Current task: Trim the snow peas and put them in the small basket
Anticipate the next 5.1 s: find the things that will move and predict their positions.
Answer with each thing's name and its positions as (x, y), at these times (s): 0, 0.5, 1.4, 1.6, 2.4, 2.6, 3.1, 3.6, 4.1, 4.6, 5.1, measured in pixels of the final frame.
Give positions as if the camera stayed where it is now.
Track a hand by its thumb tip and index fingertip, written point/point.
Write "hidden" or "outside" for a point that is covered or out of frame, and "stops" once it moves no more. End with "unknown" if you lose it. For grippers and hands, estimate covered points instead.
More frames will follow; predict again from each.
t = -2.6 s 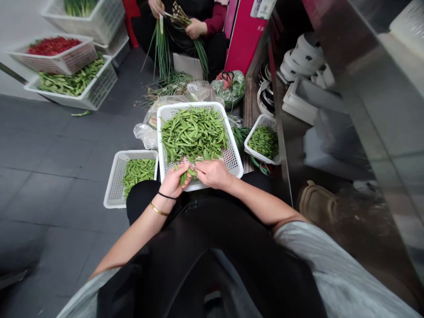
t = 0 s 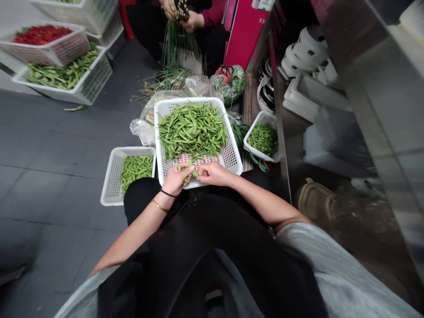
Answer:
handful of green snow peas: (187, 173) (187, 180) (173, 177) (182, 179) (172, 178) (183, 178) (186, 186) (182, 187) (161, 169) (167, 177) (174, 179)
left hand: (196, 166)/(190, 168) (196, 175)/(195, 174) (185, 177)/(184, 173) (193, 181)/(188, 181) (185, 167)/(184, 168) (195, 168)/(191, 168) (198, 181)/(196, 171) (193, 185)/(197, 180) (164, 157)/(164, 163) (181, 167)/(177, 169) (185, 166)/(182, 165)
right hand: (199, 176)/(203, 176) (198, 172)/(201, 176) (194, 181)/(199, 182) (193, 175)/(197, 179) (204, 159)/(208, 162) (199, 176)/(205, 179) (198, 191)/(203, 197) (201, 177)/(202, 177) (192, 169)/(194, 178) (204, 161)/(206, 159) (208, 161)/(205, 160)

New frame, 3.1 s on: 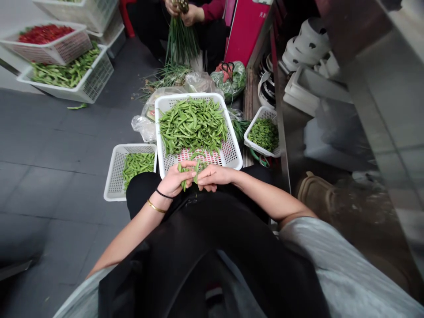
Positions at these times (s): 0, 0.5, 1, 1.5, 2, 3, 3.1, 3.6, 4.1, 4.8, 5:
handful of green snow peas: (185, 178) (181, 179) (161, 161) (166, 170) (173, 171) (181, 172) (174, 173) (178, 174) (178, 180) (155, 167) (160, 169)
left hand: (197, 173)/(195, 164) (192, 177)/(196, 173) (163, 149)/(164, 155) (180, 159)/(176, 162) (184, 158)/(181, 159) (190, 167)/(191, 168) (187, 166)/(187, 167) (191, 164)/(190, 164) (189, 173)/(194, 172) (162, 153)/(163, 158) (168, 160)/(167, 160)
right hand: (197, 183)/(202, 189) (200, 169)/(201, 170) (191, 162)/(193, 171) (204, 156)/(206, 154) (208, 156)/(205, 155) (196, 160)/(202, 165) (205, 153)/(209, 159) (192, 176)/(196, 180) (204, 156)/(203, 154) (205, 166)/(209, 166) (199, 158)/(199, 157)

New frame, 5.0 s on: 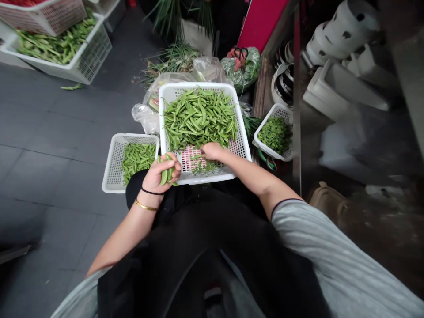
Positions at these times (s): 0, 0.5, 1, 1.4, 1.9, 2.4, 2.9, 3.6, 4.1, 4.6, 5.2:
handful of green snow peas: (166, 172) (190, 173) (189, 184) (192, 183) (190, 192) (168, 171) (170, 175) (185, 173) (190, 182) (196, 183) (111, 152)
left hand: (175, 163)/(174, 162) (203, 165)/(197, 167) (203, 173)/(199, 172) (203, 172)/(199, 172) (205, 186)/(202, 186) (169, 160)/(166, 160) (185, 164)/(182, 163) (197, 163)/(190, 162) (203, 175)/(200, 174) (208, 189)/(203, 183) (125, 142)/(124, 145)
right hand: (204, 156)/(205, 154) (205, 172)/(209, 177) (212, 175)/(213, 179) (207, 182)/(208, 185) (206, 185)/(207, 181) (201, 170)/(206, 176) (198, 157)/(196, 150) (201, 176)/(206, 172) (210, 163)/(213, 167) (206, 182)/(211, 184) (219, 152)/(220, 154)

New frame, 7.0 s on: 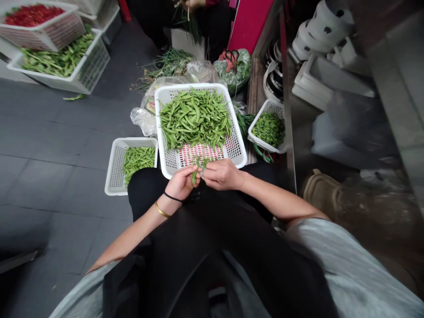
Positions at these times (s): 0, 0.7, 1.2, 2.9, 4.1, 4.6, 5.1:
handful of green snow peas: (195, 176) (196, 167) (193, 168) (187, 167) (184, 157) (193, 161) (163, 154)
left hand: (198, 167)/(197, 170) (199, 174)/(194, 170) (196, 172)/(195, 171) (193, 161)/(196, 165) (192, 159)/(186, 159) (194, 168)/(190, 160) (163, 146)/(162, 150)
right hand: (205, 176)/(211, 180) (199, 162)/(206, 171) (195, 163)/(201, 170) unknown

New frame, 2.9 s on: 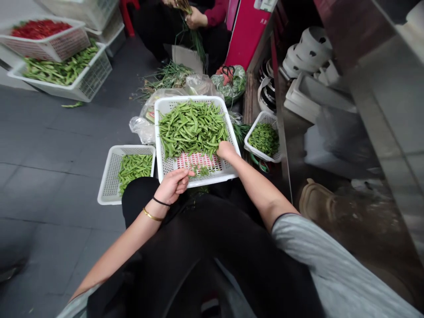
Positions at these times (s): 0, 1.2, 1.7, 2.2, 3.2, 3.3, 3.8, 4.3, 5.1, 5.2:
handful of green snow peas: (184, 177) (182, 167) (190, 171) (161, 164) (175, 172) (173, 170) (174, 165) (179, 168) (178, 173) (178, 173)
left hand: (191, 171)/(193, 174) (189, 169)/(184, 169) (191, 178)/(188, 170) (161, 157)/(159, 160) (192, 171)/(195, 168) (191, 168)/(193, 167) (187, 160)/(188, 161) (191, 161)/(186, 157) (191, 165)/(187, 153) (190, 168)/(189, 153)

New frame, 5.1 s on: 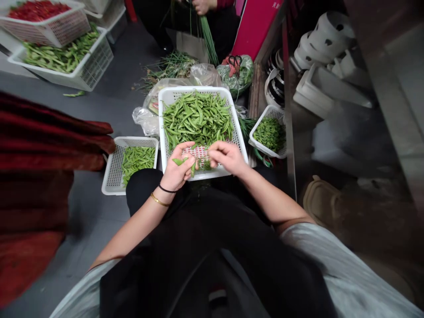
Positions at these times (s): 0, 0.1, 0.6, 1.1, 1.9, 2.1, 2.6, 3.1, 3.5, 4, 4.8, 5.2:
handful of green snow peas: (184, 164) (183, 164) (191, 165) (156, 154) (190, 166) (194, 174) (190, 169) (180, 160) (191, 166) (170, 164) (190, 176) (178, 163)
left hand: (197, 157)/(193, 145) (196, 160)/(194, 144) (201, 173)/(197, 169) (158, 145)/(161, 144) (200, 161)/(201, 163) (203, 172)/(206, 170) (198, 161)/(197, 164) (190, 155)/(185, 158) (198, 168)/(196, 170) (181, 157)/(182, 158) (194, 173)/(196, 178) (188, 159)/(184, 162)
right hand: (205, 156)/(207, 161) (214, 145)/(214, 150) (198, 163)/(201, 168) (210, 159)/(205, 156) (203, 174)/(199, 171) (206, 163)/(206, 163) (201, 157)/(204, 161) (197, 163)/(202, 169) (197, 159)/(199, 167) (215, 150)/(216, 148) (203, 160)/(204, 165) (215, 154)/(216, 160)

